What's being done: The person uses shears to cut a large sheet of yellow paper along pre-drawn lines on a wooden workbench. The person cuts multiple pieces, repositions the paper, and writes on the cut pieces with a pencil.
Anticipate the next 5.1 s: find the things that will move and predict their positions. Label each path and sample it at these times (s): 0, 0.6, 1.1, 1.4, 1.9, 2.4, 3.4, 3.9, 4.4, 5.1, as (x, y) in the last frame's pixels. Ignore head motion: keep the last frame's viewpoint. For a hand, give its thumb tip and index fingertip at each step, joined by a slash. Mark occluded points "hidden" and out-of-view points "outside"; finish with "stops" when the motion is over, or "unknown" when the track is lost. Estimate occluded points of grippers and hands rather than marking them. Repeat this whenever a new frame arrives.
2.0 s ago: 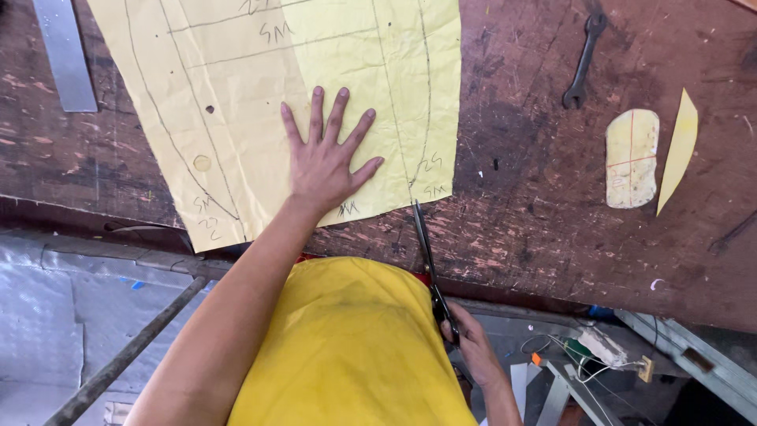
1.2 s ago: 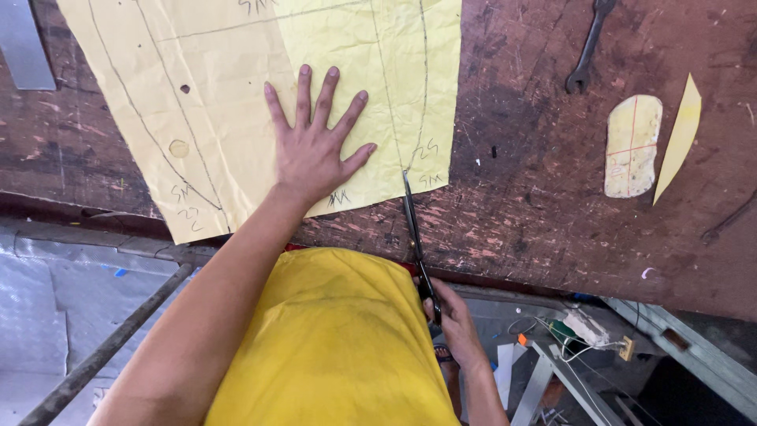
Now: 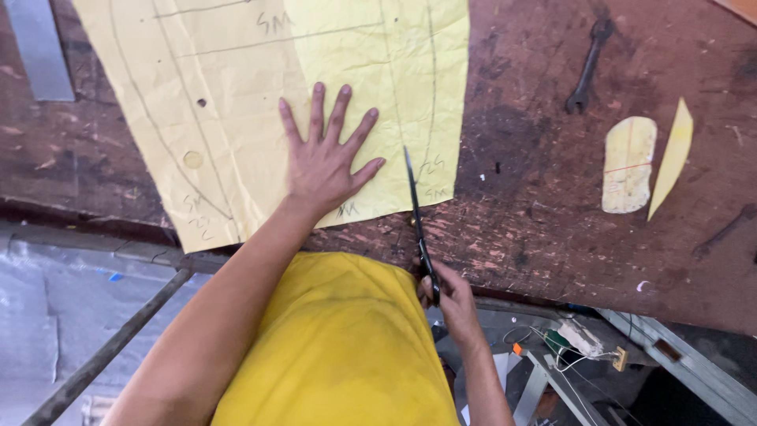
black tailor's shears: (421, 234) (416, 216) (412, 207) (410, 197) (409, 171) (405, 156) (399, 123) (395, 88) (389, 76) (383, 39)
large yellow pattern paper sheet: (282, 77) (283, 79) (282, 78) (283, 76) (281, 68) (277, 54) (272, 38) (269, 32) (262, 31) (259, 25)
left hand: (383, 162)/(375, 109) (377, 158)/(376, 113) (376, 158)/(372, 111) (375, 159)/(370, 112) (374, 157)/(369, 110) (366, 134)/(361, 89) (346, 29)/outside (345, 26)/outside (342, 23)/outside (340, 18)/outside
right hand: (420, 280)/(414, 263) (416, 263)/(409, 249) (412, 250)/(407, 235) (411, 241)/(405, 228) (410, 219)/(406, 205) (409, 201)/(404, 192) (402, 170)/(396, 170) (398, 142)/(391, 140) (392, 121)/(386, 119) (386, 89)/(383, 84)

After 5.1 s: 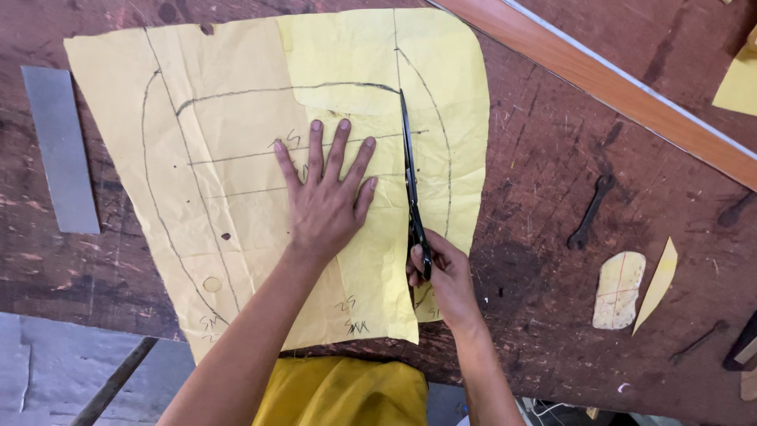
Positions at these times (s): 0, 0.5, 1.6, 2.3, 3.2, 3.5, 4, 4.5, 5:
black tailor's shears: (412, 192) (412, 171) (406, 124) (490, 239) (490, 321) (456, 337) (476, 331) (469, 334) (485, 348)
large yellow pattern paper sheet: (298, 183) (299, 181) (295, 180) (278, 177) (215, 180) (231, 188) (235, 204) (242, 179) (209, 196)
left hand: (375, 178)/(371, 138) (373, 177)/(370, 136) (372, 174)/(369, 132) (388, 173)/(370, 119) (340, 269)/(348, 229) (365, 254)/(347, 210) (322, 314)/(338, 269) (360, 227)/(326, 182) (317, 296)/(312, 245)
right hand: (414, 245)/(407, 227) (413, 224)/(404, 213) (409, 176)/(398, 169) (480, 272)/(467, 252) (483, 352)/(468, 329) (459, 362)/(445, 340) (473, 353)/(458, 334) (470, 361)/(454, 338) (491, 370)/(475, 353)

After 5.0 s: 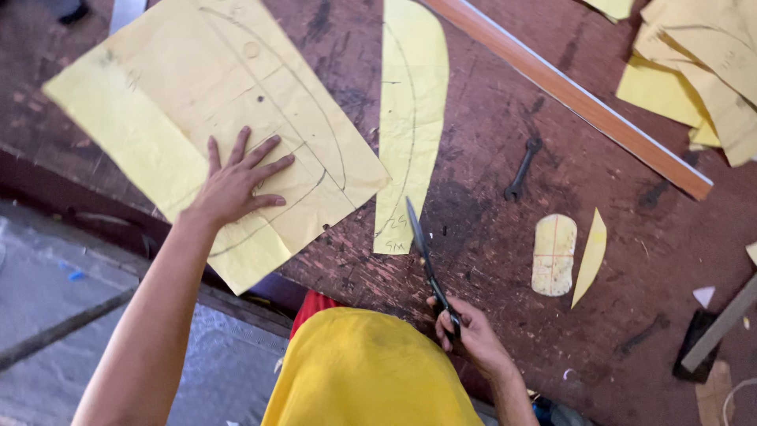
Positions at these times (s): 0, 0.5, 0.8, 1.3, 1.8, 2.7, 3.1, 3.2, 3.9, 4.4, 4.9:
black tailor's shears: (431, 275) (393, 283) (408, 285) (488, 254) (508, 218) (496, 171) stops
large yellow pattern paper sheet: (219, 130) (250, 144) (222, 141) (224, 127) (209, 118) stops
bright yellow paper strip with rounded corner: (412, 121) (412, 121) (412, 121) (412, 121) (412, 121) (424, 128) (423, 132) (421, 129) (428, 125) (427, 133) (427, 134)
small black pencil stub: (445, 230) (445, 230) (445, 230) (445, 230) (445, 230) (441, 220) (433, 166) (417, 134) (425, 122) (424, 145) (411, 162)
left hand: (284, 202)/(289, 158) (319, 187)/(296, 153) (313, 182)/(288, 147) (390, 175)/(386, 142) (406, 206)/(401, 157) (401, 173)/(398, 102) (400, 172)/(401, 101) (400, 172)/(402, 100) (403, 172)/(406, 100) (402, 174)/(405, 102) (401, 182)/(405, 103)
right hand: (439, 312)/(427, 305) (429, 323)/(419, 318) (439, 331)/(427, 323) (472, 303)/(468, 291) (475, 259)/(489, 243) (442, 222)/(446, 211) (431, 171)/(429, 167) (418, 140)/(417, 133) (426, 125)/(424, 120) (422, 146)/(424, 141) (410, 166)/(409, 160)

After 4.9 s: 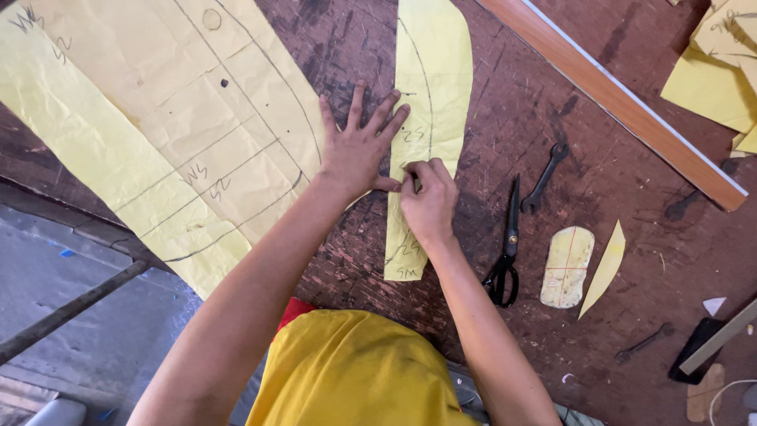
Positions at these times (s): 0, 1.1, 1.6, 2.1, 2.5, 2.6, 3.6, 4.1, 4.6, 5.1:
black tailor's shears: (510, 243) (510, 243) (510, 243) (510, 243) (510, 243) (510, 243) (331, 350) (319, 317) (312, 304) (302, 294)
large yellow pattern paper sheet: (168, 124) (168, 124) (168, 124) (188, 138) (196, 141) (198, 138) (227, 185) stops
bright yellow paper strip with rounded corner: (427, 134) (429, 134) (423, 138) (414, 145) stops
small black pencil stub: (409, 173) (422, 170) (482, 213) (533, 252) hidden hidden hidden hidden hidden hidden
left hand: (397, 194)/(405, 105) (393, 198)/(405, 105) (399, 177)/(391, 102) (268, 198)/(244, 166) (274, 213)/(252, 178) (274, 215)/(254, 181) (283, 212)/(273, 178) stops
right hand: (408, 177)/(407, 170) (422, 174)/(421, 167) (473, 213)/(476, 209) (532, 251)/(536, 242) (490, 301)/(515, 284) (482, 310)/(508, 291) (410, 374)/(401, 353) (389, 359)/(385, 335) (384, 352)/(382, 326) (377, 345)/(376, 324)

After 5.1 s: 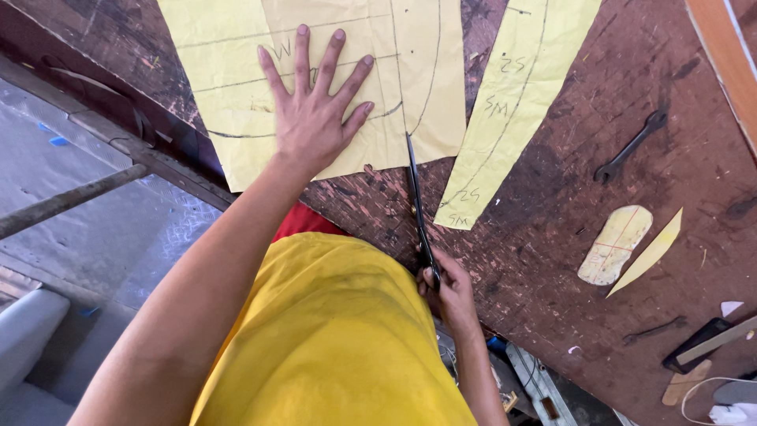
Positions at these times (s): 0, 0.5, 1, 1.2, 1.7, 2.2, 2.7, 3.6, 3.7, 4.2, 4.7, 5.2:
black tailor's shears: (421, 219) (418, 207) (415, 196) (415, 189) (416, 164) (414, 151) (409, 137) (404, 85) (405, 80) (400, 58) (402, 40) (401, 37)
large yellow pattern paper sheet: (315, 57) (312, 48) (304, 39) (303, 34) (300, 19) (298, 1) outside outside outside outside outside outside
left hand: (372, 107)/(370, 61) (372, 105)/(370, 60) (371, 104)/(370, 57) (370, 102)/(369, 55) (369, 97)/(368, 49) (367, 96)/(363, 45) (362, 94)/(360, 44) (361, 86)/(355, 35) (361, 86)/(356, 34) (359, 88)/(354, 38) (354, 66)/(356, 12) outside
right hand: (423, 274)/(421, 252) (421, 258)/(420, 236) (416, 244)/(418, 222) (416, 237)/(419, 213) (416, 219)/(418, 196) (412, 199)/(414, 180) (409, 182)/(412, 163) (404, 122)/(404, 107) (405, 119)/(404, 106) (402, 95)/(402, 84) (401, 78)/(403, 69) (400, 68)/(403, 58)

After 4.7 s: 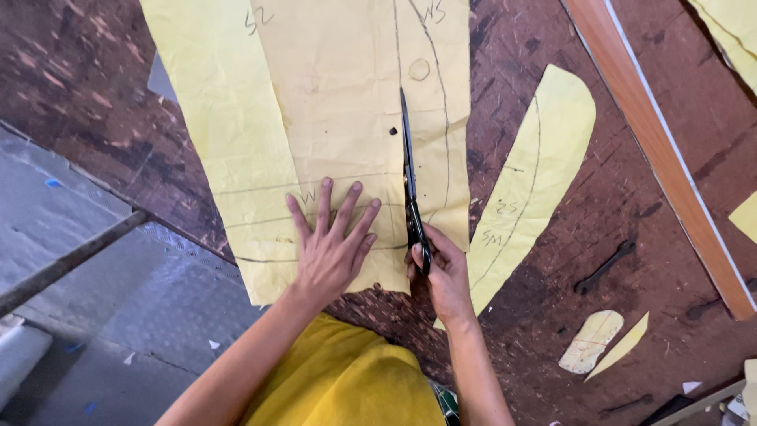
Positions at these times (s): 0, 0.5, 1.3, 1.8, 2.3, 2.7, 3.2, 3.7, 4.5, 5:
black tailor's shears: (410, 189) (410, 184) (412, 160) (414, 155) (413, 142) (413, 120) (410, 96) (404, 77) (497, 295) (516, 328)
large yellow pattern paper sheet: (317, 140) (306, 123) (305, 112) (305, 112) (303, 108) (302, 109) (298, 104) (290, 106) (307, 99) (302, 142)
pale yellow paper strip with circle mark: hidden hidden hidden hidden hidden hidden hidden hidden (474, 150) (464, 175)
left hand: (373, 235)/(378, 198) (368, 61)/(365, 16) (366, 56)/(363, 9) (373, 51)/(378, 3) (378, 25)/outside (376, 22)/outside (374, 22)/outside (369, 21)/outside (430, 102)/(445, 63) (443, 251)/(460, 228)
right hand: (413, 248)/(413, 227) (412, 241)/(413, 218) (415, 220)/(418, 199) (416, 211)/(419, 193) (415, 203)/(419, 185) (413, 182)/(416, 165) (408, 157)/(411, 140) (403, 137)/(406, 123) (500, 364)/(477, 329) (486, 355)/(488, 340)

